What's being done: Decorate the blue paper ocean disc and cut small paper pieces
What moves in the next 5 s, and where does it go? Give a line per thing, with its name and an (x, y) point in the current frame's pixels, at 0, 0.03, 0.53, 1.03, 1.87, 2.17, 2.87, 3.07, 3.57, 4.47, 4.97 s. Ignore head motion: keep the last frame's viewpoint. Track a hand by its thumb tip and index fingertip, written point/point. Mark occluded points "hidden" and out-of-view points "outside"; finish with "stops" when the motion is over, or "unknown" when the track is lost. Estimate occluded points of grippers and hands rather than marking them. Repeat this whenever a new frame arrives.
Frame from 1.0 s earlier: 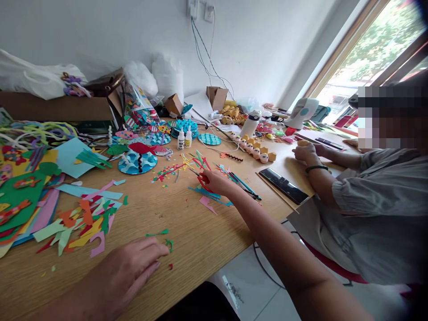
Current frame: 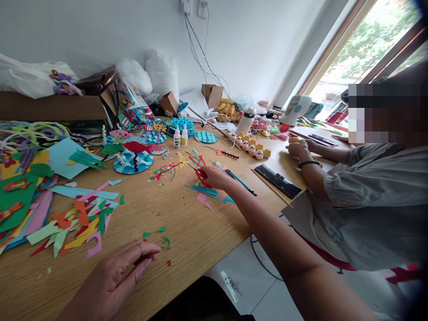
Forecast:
red-handled scissors: (201, 175) (201, 174) (200, 171) (204, 167) (203, 170) (204, 170) (199, 177) (198, 176) (196, 168) (174, 197) (167, 210)
small yellow paper piece: hidden hidden hidden hidden hidden hidden hidden hidden (186, 180) (161, 204) (147, 219)
left hand: (155, 262)/(161, 257) (155, 262)/(160, 257) (152, 264)/(161, 260) (153, 261)/(159, 261) (152, 263)/(159, 261) (150, 264)/(157, 261) (144, 261)/(158, 259) (155, 253)/(169, 256) (165, 199)/(168, 195) (165, 208)/(161, 212) (152, 219)/(150, 228)
right hand: (201, 177)/(201, 177) (202, 177)/(202, 176) (201, 177)/(200, 176) (206, 172)/(204, 170) (206, 176)/(203, 173) (205, 175)/(203, 174) (201, 180)/(200, 178) (200, 180)/(199, 179) (184, 176)/(190, 174) (162, 205)/(170, 203) (157, 217)/(163, 217)

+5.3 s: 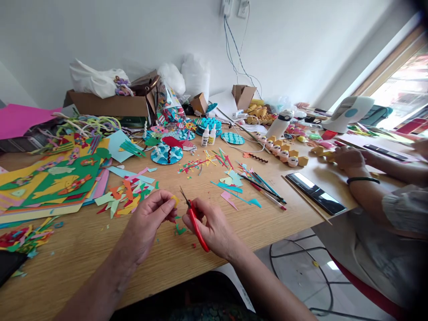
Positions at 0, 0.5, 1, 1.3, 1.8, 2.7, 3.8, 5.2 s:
red-handled scissors: (192, 217) (191, 223) (190, 223) (190, 224) (193, 227) (192, 230) (194, 231) (187, 220)
small yellow paper piece: (175, 200) (176, 199) (178, 201) (176, 202) (177, 201) (175, 205) (173, 209) (168, 204)
right hand: (183, 216)/(192, 222) (179, 223)/(194, 227) (179, 223)/(194, 228) (179, 223)/(194, 230) (180, 226)/(199, 234) (180, 230)/(198, 237) (180, 232)/(197, 238) (174, 220)/(188, 225)

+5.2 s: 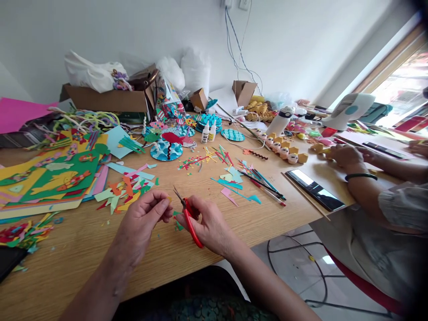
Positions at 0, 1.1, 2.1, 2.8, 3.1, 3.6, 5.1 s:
red-handled scissors: (188, 216) (187, 223) (186, 225) (187, 226) (186, 225) (186, 226) (190, 221)
small yellow paper piece: (169, 200) (170, 201) (172, 200) (169, 202) (169, 201) (167, 201) (171, 209)
left hand: (173, 199)/(170, 202) (176, 202)/(173, 203) (177, 203)/(173, 203) (172, 200)/(168, 201) (174, 203)/(171, 203) (172, 203)/(169, 205) (172, 208)/(168, 213)
right hand: (175, 216)/(189, 221) (174, 222)/(194, 227) (171, 224)/(190, 229) (173, 227)/(193, 234) (171, 226)/(193, 234) (172, 228)/(192, 233) (176, 227)/(193, 226)

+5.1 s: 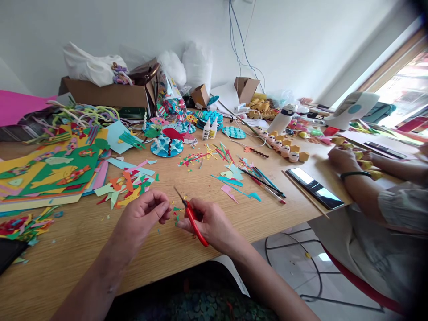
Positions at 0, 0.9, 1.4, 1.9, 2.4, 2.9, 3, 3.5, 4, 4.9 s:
red-handled scissors: (191, 217) (183, 199) (185, 198) (187, 198) (185, 215) (182, 217) (182, 217) (184, 219) (184, 221) (184, 223)
small yellow paper piece: (171, 204) (174, 209) (173, 206) (173, 202) (164, 194) (166, 196) stops
left hand: (172, 203)/(169, 208) (175, 208)/(172, 217) (178, 206)/(172, 215) (178, 204)/(175, 208) (167, 195)/(165, 197) (169, 197)/(169, 198) (170, 198)/(171, 198) (168, 197)/(168, 199) (167, 198)/(165, 199) (171, 201)/(171, 203)
right hand: (176, 222)/(193, 222) (175, 208)/(180, 208) (171, 207)/(181, 205) (171, 204)/(182, 203) (172, 214)/(187, 218) (170, 218)/(187, 220) (170, 218)/(188, 221) (170, 220)/(191, 224) (170, 222)/(193, 228) (169, 225)/(190, 229)

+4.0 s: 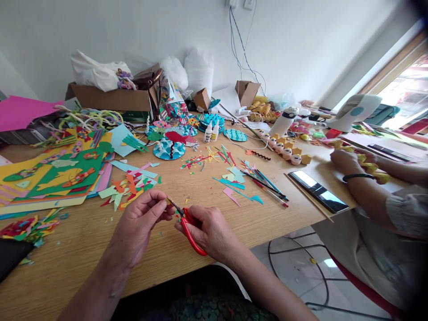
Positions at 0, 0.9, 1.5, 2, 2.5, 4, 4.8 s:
red-handled scissors: (187, 224) (187, 225) (188, 227) (188, 227) (188, 227) (205, 210) (259, 191)
small yellow paper piece: (168, 202) (169, 202) (171, 205) (169, 206) (166, 206) (189, 164) hidden
left hand: (170, 200)/(169, 201) (174, 204)/(174, 206) (175, 209)/(177, 211) (173, 208)/(172, 208) (169, 208)/(168, 210) (189, 165)/(189, 168) (196, 189)/(194, 194)
right hand: (173, 225)/(195, 231) (172, 227)/(193, 232) (173, 231)/(193, 234) (174, 230)/(195, 234) (174, 231)/(196, 235) (204, 211)/(209, 214) (259, 192)/(259, 193)

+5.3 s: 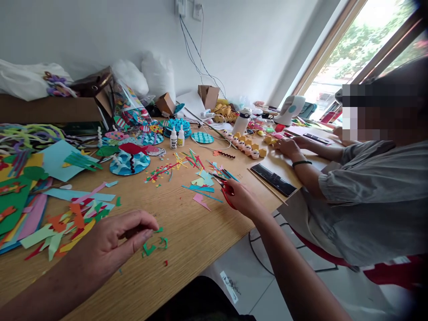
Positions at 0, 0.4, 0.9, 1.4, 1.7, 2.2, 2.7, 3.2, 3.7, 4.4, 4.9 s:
red-handled scissors: (224, 187) (172, 209) (146, 217) (155, 235) (170, 252) (190, 244) (197, 238) (205, 235) (183, 209) (165, 241) (160, 243)
small blue paper piece: hidden (156, 222) (137, 232) (119, 223) (142, 214) (179, 210) (186, 209) (182, 213) (167, 221) (138, 220) (142, 222)
left hand: (156, 231)/(159, 234) (150, 224)/(155, 228) (131, 236)/(131, 243) (115, 229)/(112, 228) (137, 219)/(132, 219) (181, 214)/(176, 216) (188, 214)/(182, 215) (188, 217)/(182, 217) (172, 228)/(171, 227) (137, 222)/(136, 222) (140, 226)/(139, 225)
right hand: (224, 191)/(226, 195) (150, 226)/(162, 216) (137, 225)/(146, 224) (136, 236)/(149, 237) (154, 253)/(172, 255) (171, 237)/(188, 247) (181, 231)/(193, 247) (188, 228)/(199, 246) (164, 222)/(175, 215) (148, 241)/(168, 241) (141, 247)/(163, 242)

